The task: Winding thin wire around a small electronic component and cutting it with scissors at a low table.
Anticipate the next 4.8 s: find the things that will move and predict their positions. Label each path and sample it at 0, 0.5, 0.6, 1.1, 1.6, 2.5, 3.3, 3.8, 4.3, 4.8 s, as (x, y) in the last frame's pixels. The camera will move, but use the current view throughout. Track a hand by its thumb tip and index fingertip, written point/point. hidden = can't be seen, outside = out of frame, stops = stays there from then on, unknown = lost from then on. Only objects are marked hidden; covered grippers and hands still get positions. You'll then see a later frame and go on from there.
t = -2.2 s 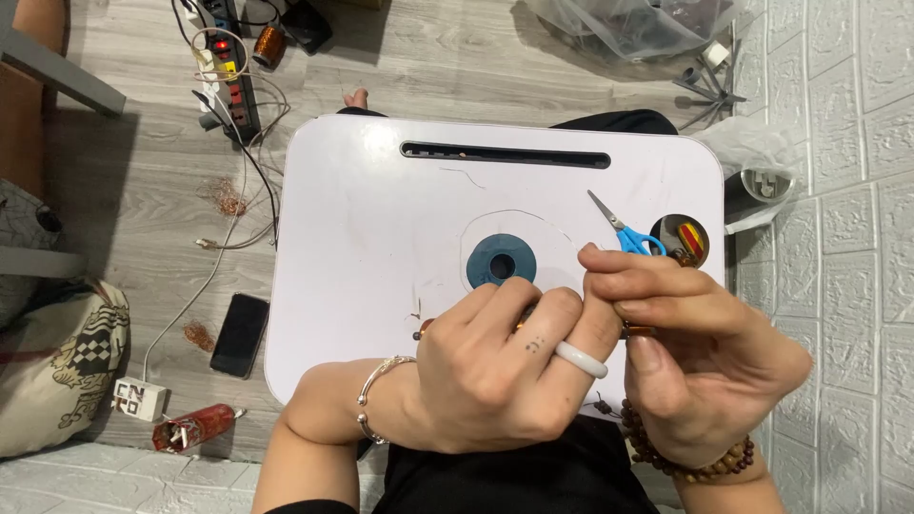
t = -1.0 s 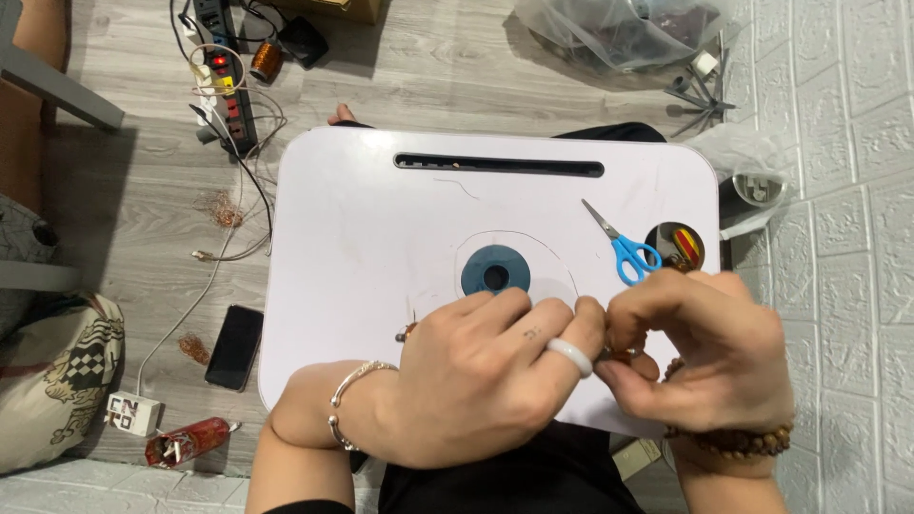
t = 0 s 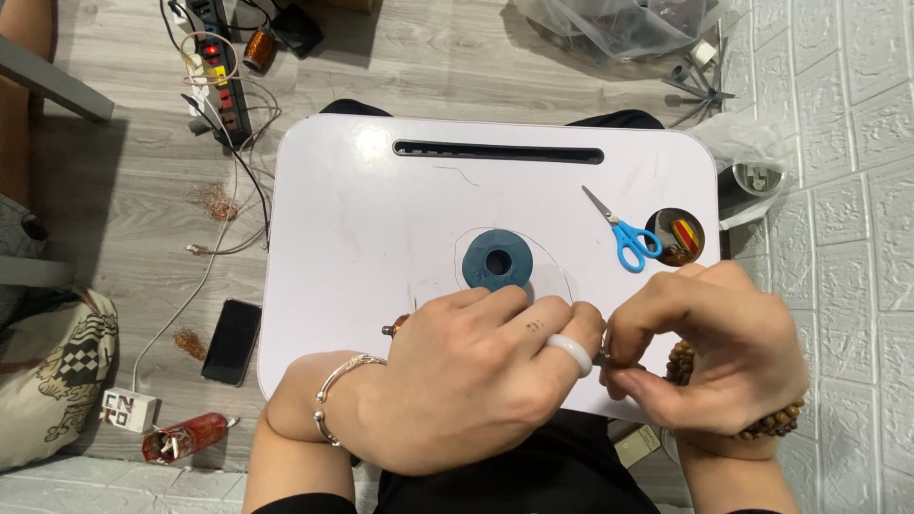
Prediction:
small copper-wound motor armature: (601, 357) (600, 355) (598, 351) (597, 336) (602, 334) (542, 306) (586, 294) (617, 312) (614, 306) (615, 294)
thin wire strand: (557, 263) (549, 255) (545, 255) (540, 246) (540, 245) (590, 296) (581, 257) (576, 231) (570, 223) (566, 209)
left hand: (567, 342)/(581, 309) (569, 335)/(578, 289) (561, 328)/(577, 287) (564, 324)/(578, 272) (558, 319)/(575, 277) (562, 332)/(574, 295) (581, 327)/(614, 280) (590, 313)/(608, 277) (578, 305)/(600, 265) (573, 293)/(599, 249)
right hand: (621, 386)/(625, 353) (604, 360)/(620, 332) (598, 349)/(619, 337) (600, 327)/(616, 345) (608, 332)/(625, 303) (597, 308)/(595, 298) (635, 284)/(652, 256) (600, 292)/(624, 263) (603, 285)/(614, 263) (611, 280)/(618, 262)

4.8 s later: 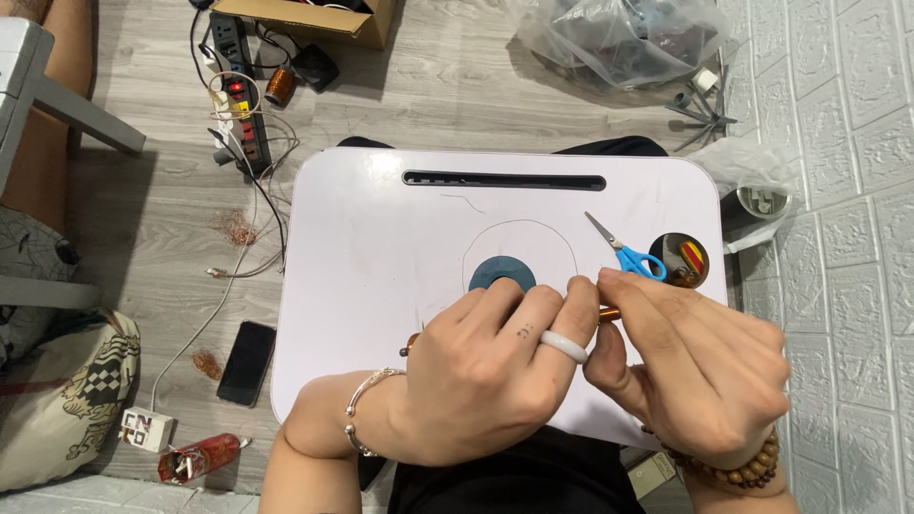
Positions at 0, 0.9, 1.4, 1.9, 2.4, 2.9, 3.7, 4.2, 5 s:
small copper-wound motor armature: (606, 313) (554, 306) (552, 318) (585, 328) (604, 329) (607, 322) (559, 285) (561, 294) (626, 314)
thin wire strand: (558, 233) (602, 294) (621, 353) (591, 259) (583, 247) (568, 222) (593, 286) (592, 311) (579, 224)
left hand: (566, 312)/(588, 269) (585, 330)/(595, 318) (601, 355)/(602, 345) (580, 347)/(612, 311) (587, 325)/(600, 299) (588, 296)/(597, 270) (558, 314)/(580, 303) (579, 322)/(598, 292) (598, 290)/(616, 267)
right hand: (604, 300)/(609, 282) (618, 318)/(623, 293) (644, 352)/(655, 319) (607, 308)/(615, 296) (594, 315)/(614, 301) (600, 341)/(641, 293) (623, 304)/(615, 292) (616, 332)/(611, 317) (623, 299)/(635, 278)

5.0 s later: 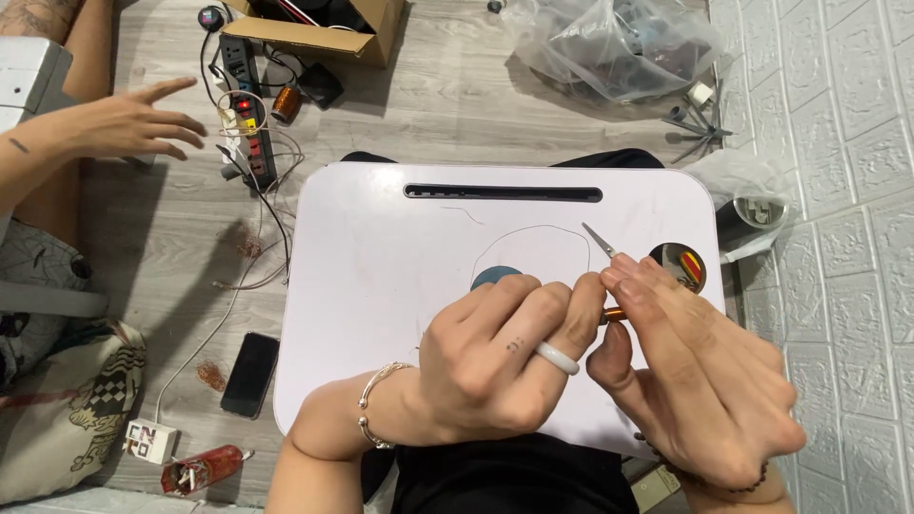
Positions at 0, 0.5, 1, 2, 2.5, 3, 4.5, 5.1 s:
small copper-wound motor armature: (611, 314) (533, 309) (524, 298) (412, 317) (409, 315) (392, 316) (523, 344) (542, 333)
thin wire strand: (566, 230) (556, 225) (555, 226) (553, 274) (550, 297) (539, 298) hidden (577, 322)
left hand: (585, 293)/(600, 269) (590, 299)/(587, 302) (577, 299)/(574, 308) (559, 358)/(558, 351) (541, 381)/(518, 380) (529, 388)/(501, 386) (559, 374)/(562, 341) (534, 355)/(538, 371)
right hand: (610, 302)/(621, 281) (631, 304)/(641, 289) (625, 311)/(630, 290) (599, 398)/(605, 376) (590, 410)/(590, 397) (581, 416)/(590, 405) (602, 335)/(599, 318) (609, 339)/(607, 325)

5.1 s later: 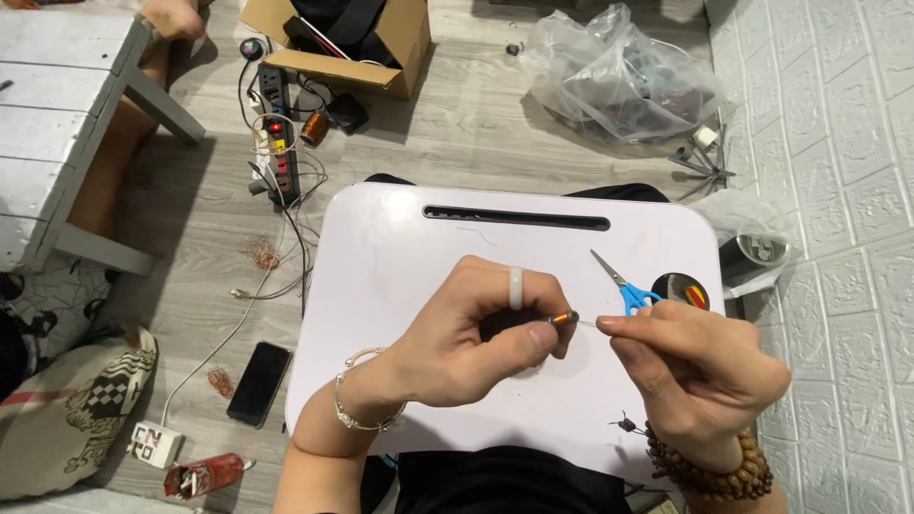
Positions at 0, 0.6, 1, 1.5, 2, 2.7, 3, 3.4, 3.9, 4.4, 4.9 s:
small copper-wound motor armature: (554, 321) (542, 328) (547, 296) (542, 310) (554, 305) (563, 293) (561, 292) (571, 310) (585, 308) (589, 323) (589, 332)
thin wire strand: (587, 323) (582, 322) (575, 317) (575, 328) (585, 326) (596, 311) (585, 315) (604, 341) (593, 381) (594, 392) (588, 397)
left hand: (546, 340)/(549, 357) (532, 347)/(530, 359) (543, 307)/(556, 336) (546, 330)/(541, 354) (561, 325)/(566, 331) (578, 315)/(621, 253) (574, 302)/(621, 256) (584, 330)/(638, 260) (589, 334)/(614, 218) (586, 349)/(620, 220) (585, 359)/(627, 228)
right hand: (617, 340)/(616, 326) (599, 351)/(599, 334) (599, 341)/(598, 323) (598, 349)/(598, 334) (606, 354)/(607, 340) (612, 350)/(613, 332) (596, 352)/(599, 334) (562, 378)/(566, 372) (604, 315)/(619, 292) (595, 320)/(603, 306) (596, 338)/(610, 311)

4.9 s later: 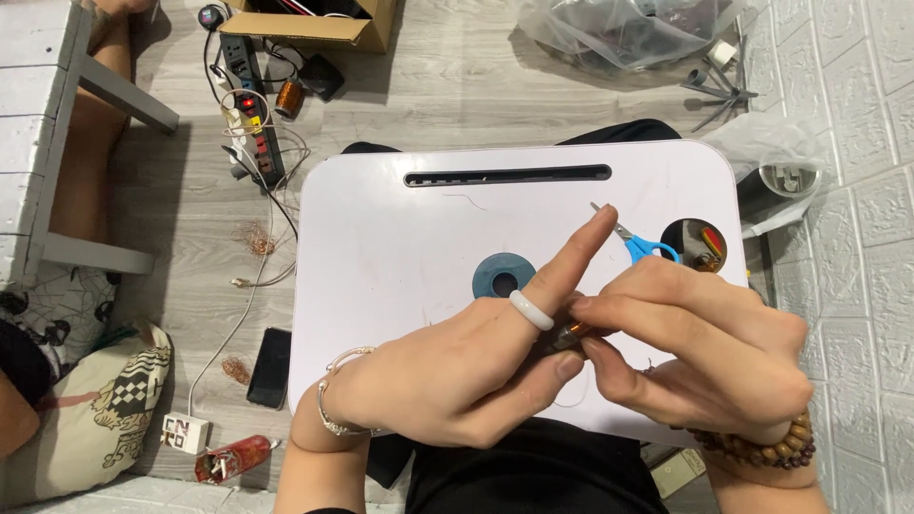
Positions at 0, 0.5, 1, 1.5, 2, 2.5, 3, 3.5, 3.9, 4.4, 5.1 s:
small copper-wound motor armature: (563, 337) (559, 343) (550, 320) (510, 282) (507, 291) (508, 313) (509, 304) (498, 339) (560, 327) (582, 348) (580, 371)
thin wire strand: (571, 404) hidden hidden hidden (574, 292) (583, 317) (573, 321) (573, 353) (591, 363) (611, 302) (565, 281)
left hand: (561, 367)/(600, 210) (558, 369)/(600, 218) (564, 344)/(572, 295) (548, 299)/(564, 290) (537, 313)/(572, 283) (509, 328)/(570, 319) (510, 317)/(572, 299) (514, 321)/(535, 308) (573, 348)/(596, 318) (594, 378)/(597, 326) (587, 401)/(603, 315)
right hand: (580, 335)/(592, 305) (575, 336)/(587, 322) (585, 314)/(597, 291) (556, 340)/(548, 271) (618, 317)/(625, 306) (626, 331)/(636, 317) (608, 359)/(615, 339) (603, 397)/(608, 383) (606, 422)/(599, 414) (598, 357)/(616, 340) (592, 300)/(600, 284)

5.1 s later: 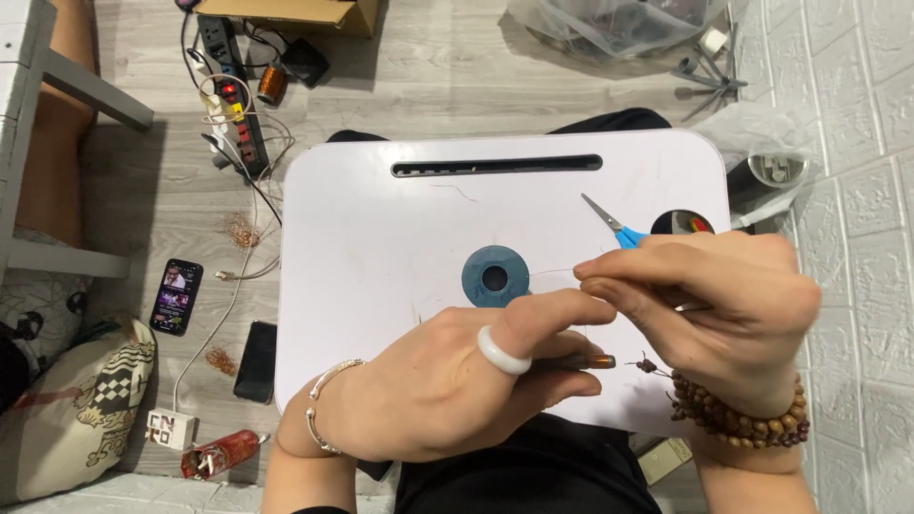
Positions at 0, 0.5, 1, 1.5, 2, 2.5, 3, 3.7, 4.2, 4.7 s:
small copper-wound motor armature: (574, 361) (544, 357) (494, 291) (522, 299) (532, 279) (523, 306) (524, 298) (547, 278) (532, 318) (566, 317)
thin wire strand: (557, 271) (554, 285) (551, 309) (585, 322) (544, 344) (507, 363) hidden hidden hidden hidden
left hand: (581, 392)/(597, 304) (560, 389)/(567, 332) (526, 321)/(556, 261) (562, 328)/(603, 230) (555, 286)/(579, 218) (538, 290)/(551, 229) (520, 294)/(523, 278) (490, 305)/(521, 263) (521, 283)/(541, 282) (513, 287)/(524, 279)
right hand: (585, 290)/(592, 274) (579, 281)/(586, 266) (568, 364)/(557, 352) (572, 370)/(566, 361) (586, 350)/(534, 355) (510, 347)/(521, 318) (510, 344)/(506, 278) (531, 323)/(540, 265) (517, 359)/(524, 286) (563, 345)/(529, 303)

